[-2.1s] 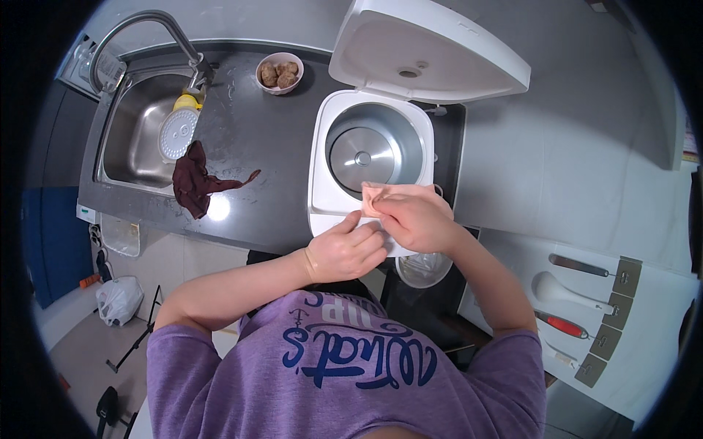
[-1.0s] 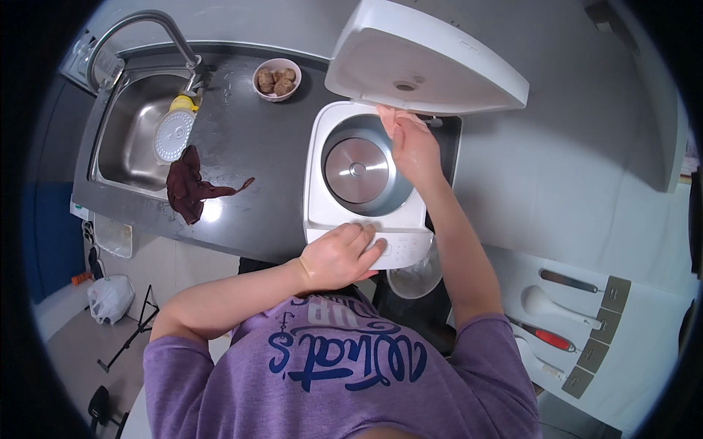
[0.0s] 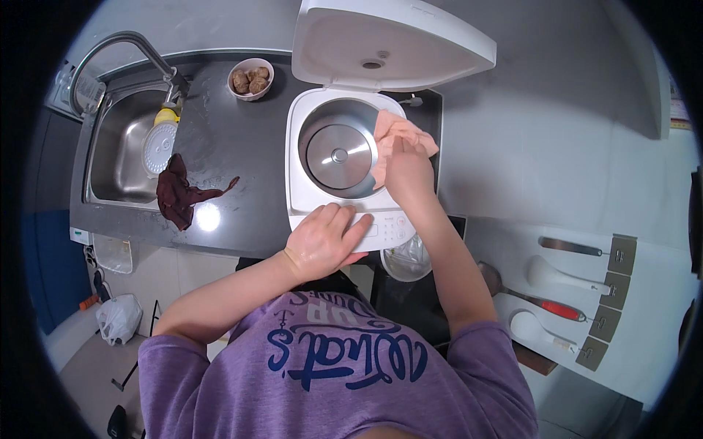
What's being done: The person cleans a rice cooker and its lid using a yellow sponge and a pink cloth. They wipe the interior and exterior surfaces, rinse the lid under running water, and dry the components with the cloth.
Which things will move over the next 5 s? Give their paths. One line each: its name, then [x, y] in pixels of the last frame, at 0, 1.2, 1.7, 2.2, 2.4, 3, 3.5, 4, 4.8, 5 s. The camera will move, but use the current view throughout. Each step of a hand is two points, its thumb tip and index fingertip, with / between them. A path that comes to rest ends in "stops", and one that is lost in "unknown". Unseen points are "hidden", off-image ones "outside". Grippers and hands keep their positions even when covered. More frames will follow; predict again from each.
white rice cooker: [351, 167] [349, 166] [349, 166] [349, 166] [349, 166] [349, 166] [349, 166] [360, 173] [361, 175] [362, 178]
pink cloth: [398, 139] [412, 66] [437, 83] [397, 106] [381, 108] [312, 80] [312, 116] [306, 92] [288, 129] [286, 148]
left hand: [361, 253]/[368, 218] [351, 19]/[337, 8] [343, 24]/[338, 8] [339, 28]/[338, 10] [343, 29]/[341, 12] [347, 25]/[357, 12] [293, 127]/[301, 111] [305, 85]/[324, 87] [293, 139]/[316, 146] [293, 157]/[315, 157]
right hand: [390, 162]/[395, 143] [328, 52]/[351, 30] [390, 65]/[417, 47] [369, 91]/[380, 78] [341, 100]/[360, 77] [312, 74]/[297, 72] [333, 138]/[309, 122] [413, 203]/[422, 193] [403, 184]/[404, 179] [399, 171]/[401, 164]

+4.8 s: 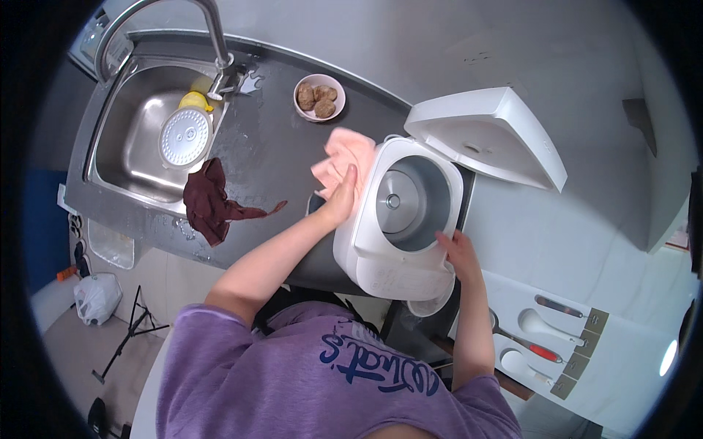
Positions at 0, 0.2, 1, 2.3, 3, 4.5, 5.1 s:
white rice cooker: [400, 217] [398, 219] [421, 265] [408, 264] [414, 268] [403, 233] [394, 190]
pink cloth: [343, 160] [336, 179] [425, 178] [287, 178] [455, 150] [305, 167] [286, 196]
left hand: [351, 175]/[364, 182] [345, 191]/[362, 193] [428, 207]/[441, 192] [320, 168]/[313, 176] [454, 156]/[462, 156] [313, 189]/[320, 166] [301, 229]/[302, 203]
right hand: [438, 235]/[437, 229] [435, 221]/[435, 214] [457, 268]/[462, 258] [451, 277]/[455, 265] [447, 280]/[451, 269] [451, 245]/[454, 234] [433, 192]/[433, 186]

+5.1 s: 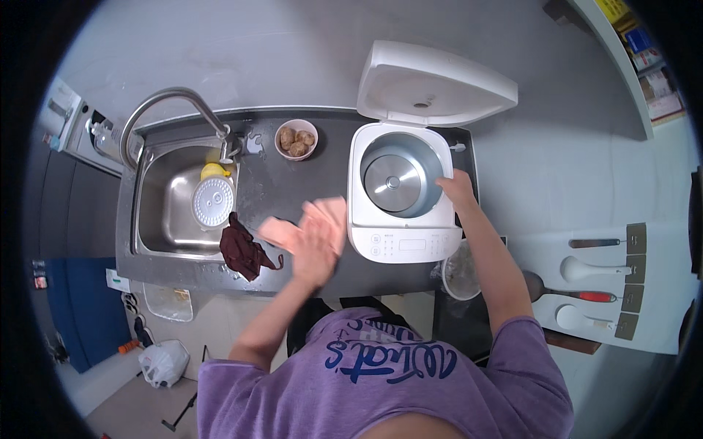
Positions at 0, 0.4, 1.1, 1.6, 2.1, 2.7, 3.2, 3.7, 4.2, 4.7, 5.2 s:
white rice cooker: [403, 192] [403, 179] [421, 184] [421, 184] [421, 184] [418, 176] [413, 170] stops
pink cloth: [310, 225] [279, 198] [448, 240] [395, 241] [393, 232] [515, 237] [451, 170] [453, 173] [439, 135] [456, 138] [400, 117]
left hand: [330, 250]/[326, 227] [281, 220]/[275, 200] [370, 215]/[359, 186] [332, 192]/[355, 188] [388, 122]/[371, 75] [377, 209]/[378, 188] [402, 225]/[398, 195] [399, 226]/[398, 197] [421, 228]/[414, 194] [421, 230]/[416, 196] [426, 231]/[419, 195]
right hand: [437, 181]/[437, 176] [434, 166]/[435, 165] [464, 232]/[472, 215] [349, 235]/[365, 207] [412, 233]/[405, 224] [540, 232]/[535, 211] [445, 185]/[447, 166] [452, 187]/[453, 167] [439, 144]/[437, 129] [437, 128]/[433, 116] [417, 99]/[410, 97]

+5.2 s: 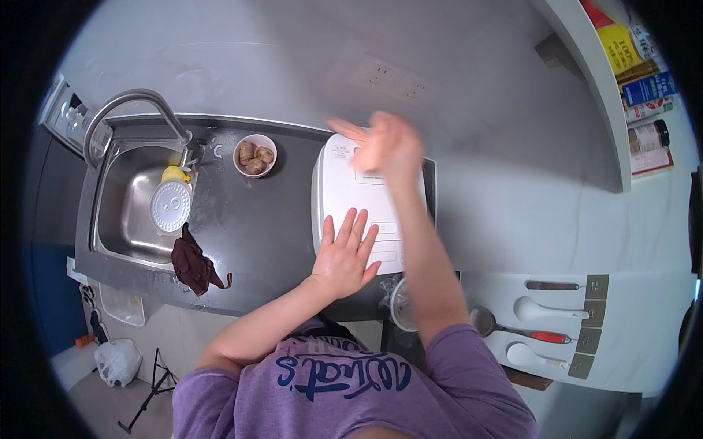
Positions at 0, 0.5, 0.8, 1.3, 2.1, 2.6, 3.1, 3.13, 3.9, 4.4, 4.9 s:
pink cloth: [362, 145] [391, 144] [379, 131] [394, 146] [305, 164] [406, 166] [278, 238] [280, 242] [354, 219] [366, 150] [483, 207]
left hand: [376, 265]/[372, 228] [379, 266]/[375, 228] [379, 267]/[375, 229] [380, 268]/[377, 229] [376, 267]/[373, 229] [380, 263]/[375, 224] [377, 264]/[375, 223] [377, 264]/[375, 224] [357, 243]/[324, 187] [282, 198]/[296, 192] [361, 141]/[351, 109]
right hand: [382, 128]/[376, 125] [359, 130]/[359, 135] [374, 130]/[378, 133] [362, 133]/[363, 139] [325, 149]/[323, 132] [411, 160]/[416, 154] [304, 228]/[292, 226] [310, 222]/[297, 220] [368, 238]/[368, 217] [374, 141]/[369, 142] [506, 184]/[495, 171]

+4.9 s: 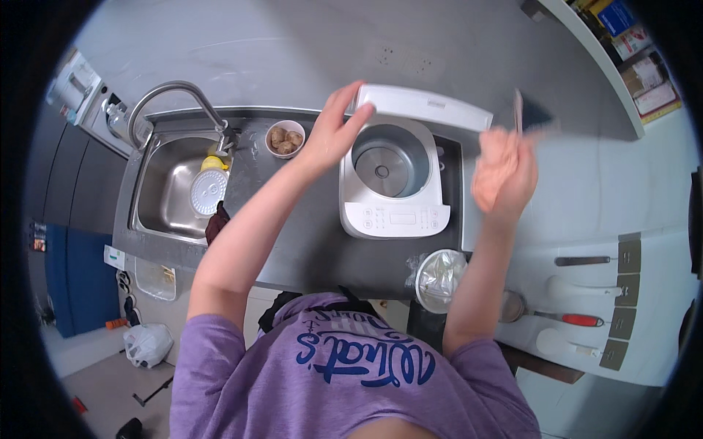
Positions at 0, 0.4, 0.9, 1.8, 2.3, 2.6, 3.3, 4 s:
white rice cooker: [391, 178] [384, 174] [368, 180] stops
pink cloth: [497, 167] [411, 220] [364, 232] [243, 175] [243, 168] [242, 169] [228, 176] [228, 176]
round dimpled metal inner lid: [209, 191] [209, 191] [209, 191] [232, 194] [204, 188] [192, 182] [183, 197] [179, 194]
left hand: [369, 107]/[361, 84] [362, 52]/[361, 57] [254, 164]/[254, 144] [220, 199]/[211, 201] [189, 192]/[192, 191] [169, 189]/[179, 187] [164, 204]/[176, 203] [164, 201]/[173, 200]
right hand: [516, 141]/[503, 130] [403, 218]/[410, 204] [363, 209]/[362, 206] [240, 154]/[249, 146] [240, 151]/[247, 149] [238, 155]/[245, 149] [188, 198]/[192, 193] [227, 171]/[233, 165]

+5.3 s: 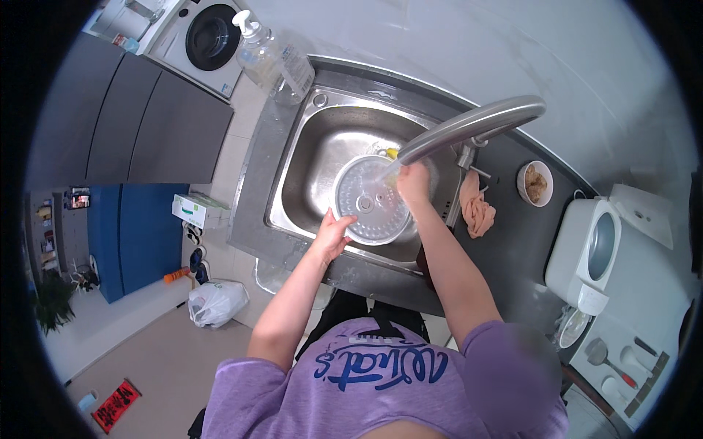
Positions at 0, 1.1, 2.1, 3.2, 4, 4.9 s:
round dimpled metal inner lid: [372, 200] [360, 188] [349, 158] [376, 187] [351, 172] [364, 176]
yellow sponge: [393, 157] [390, 161] [367, 193] [395, 155] [381, 183] [387, 140]
left hand: [357, 215]/[350, 200] [330, 186]/[340, 183] [328, 171]/[328, 167] [351, 185]/[358, 184] [314, 172]/[332, 168] [333, 174]/[336, 167]
right hand: [401, 160]/[401, 155] [386, 174]/[381, 158] [369, 188]/[365, 190] [388, 164]/[393, 149] [378, 196]/[374, 179] [384, 145]/[387, 143]

